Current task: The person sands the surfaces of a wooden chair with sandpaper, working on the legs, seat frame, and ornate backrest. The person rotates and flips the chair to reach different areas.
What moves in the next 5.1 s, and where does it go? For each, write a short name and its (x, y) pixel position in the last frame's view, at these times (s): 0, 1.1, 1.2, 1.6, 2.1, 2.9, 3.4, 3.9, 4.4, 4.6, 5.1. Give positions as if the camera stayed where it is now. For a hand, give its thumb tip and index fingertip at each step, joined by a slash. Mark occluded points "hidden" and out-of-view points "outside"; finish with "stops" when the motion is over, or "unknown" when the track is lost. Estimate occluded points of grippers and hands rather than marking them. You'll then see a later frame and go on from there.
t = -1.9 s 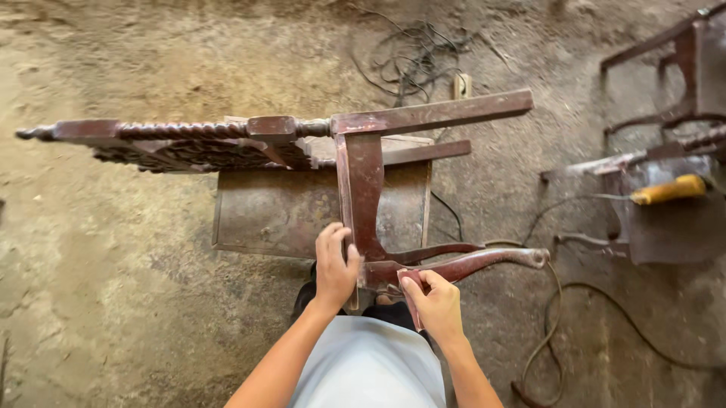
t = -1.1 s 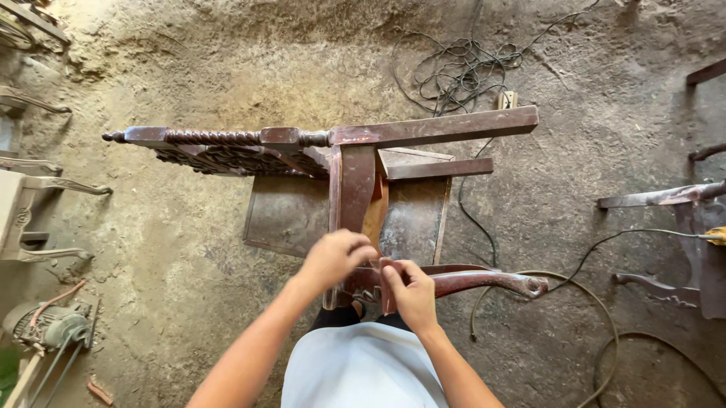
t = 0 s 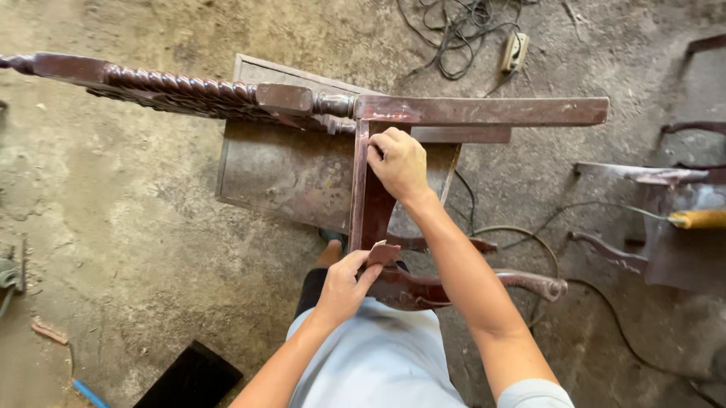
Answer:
folded piece of sandpaper: (383, 254) (431, 259) (435, 260) (446, 252) (414, 233) (366, 174) (370, 174) (370, 163) (369, 189) (369, 165) (370, 198)
left hand: (379, 268)/(378, 257) (437, 272)/(439, 255) (439, 270)/(442, 257) (448, 272)/(444, 262) (397, 223)/(396, 228) (368, 103)/(355, 121) (365, 109)/(352, 127) stops
right hand: (368, 152)/(370, 148) (439, 250)/(440, 242) (442, 258)/(443, 249) (450, 258)/(442, 247) (413, 233)/(410, 234) (368, 174)/(371, 166) (371, 179)/(375, 173) (371, 180)/(372, 174) (369, 184)/(371, 176) (370, 180)/(372, 174) (368, 194)/(371, 188)

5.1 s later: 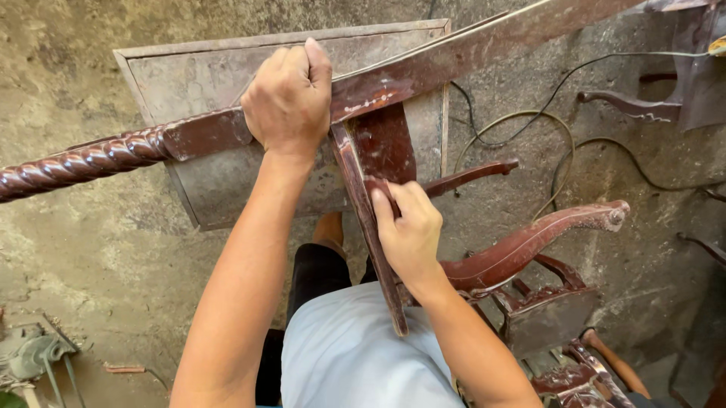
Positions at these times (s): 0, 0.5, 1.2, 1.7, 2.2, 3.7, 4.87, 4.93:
dark red carved wooden chair: (377, 142) (372, 124) (344, 163) (346, 164) (345, 167) (352, 148) (363, 165) (361, 162)
folded piece of sandpaper: (379, 189) (354, 134) (354, 150) (355, 155) (353, 154) (424, 166) (338, 133) (351, 134)
left hand: (313, 46)/(307, 79) (312, 47)/(305, 81) (307, 48)/(301, 79) (301, 45)/(298, 74) (298, 43)/(296, 75) (289, 24)/(289, 60) (259, 66)/(276, 88) (258, 65)/(276, 88)
right hand: (373, 185)/(374, 174) (358, 149)/(358, 139) (339, 128)/(348, 136) (337, 129)/(351, 137) (335, 132)/(350, 139) (411, 156)/(418, 159) (344, 130)/(339, 136) (348, 129)/(344, 137)

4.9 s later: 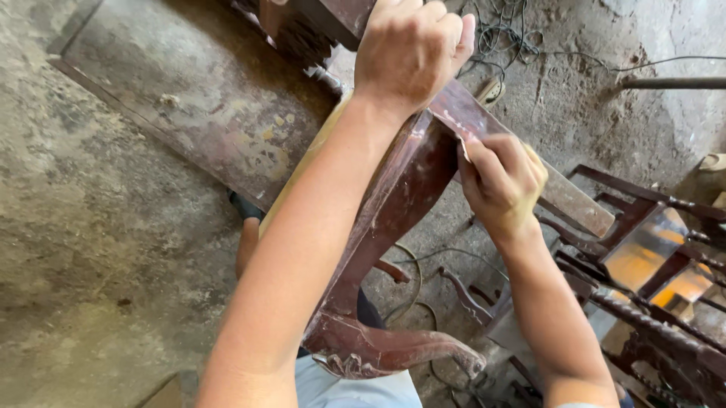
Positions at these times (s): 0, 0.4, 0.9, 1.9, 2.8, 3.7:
dark red carved wooden chair: (416, 176) (413, 176) (415, 163) (410, 168) (410, 168) (408, 161)
folded piece of sandpaper: (465, 148) (443, 126) (462, 130) (432, 123) (447, 132) (444, 134)
left hand: (473, 20)/(442, 50) (468, 11)/(444, 45) (462, 4)/(440, 36) outside/(431, 34) outside/(428, 30) outside/(420, 28)
right hand: (460, 142)/(463, 144) (443, 130)/(448, 132) (459, 124)/(465, 129) (445, 131)/(440, 109) (463, 138)/(455, 119) (451, 134)/(449, 120)

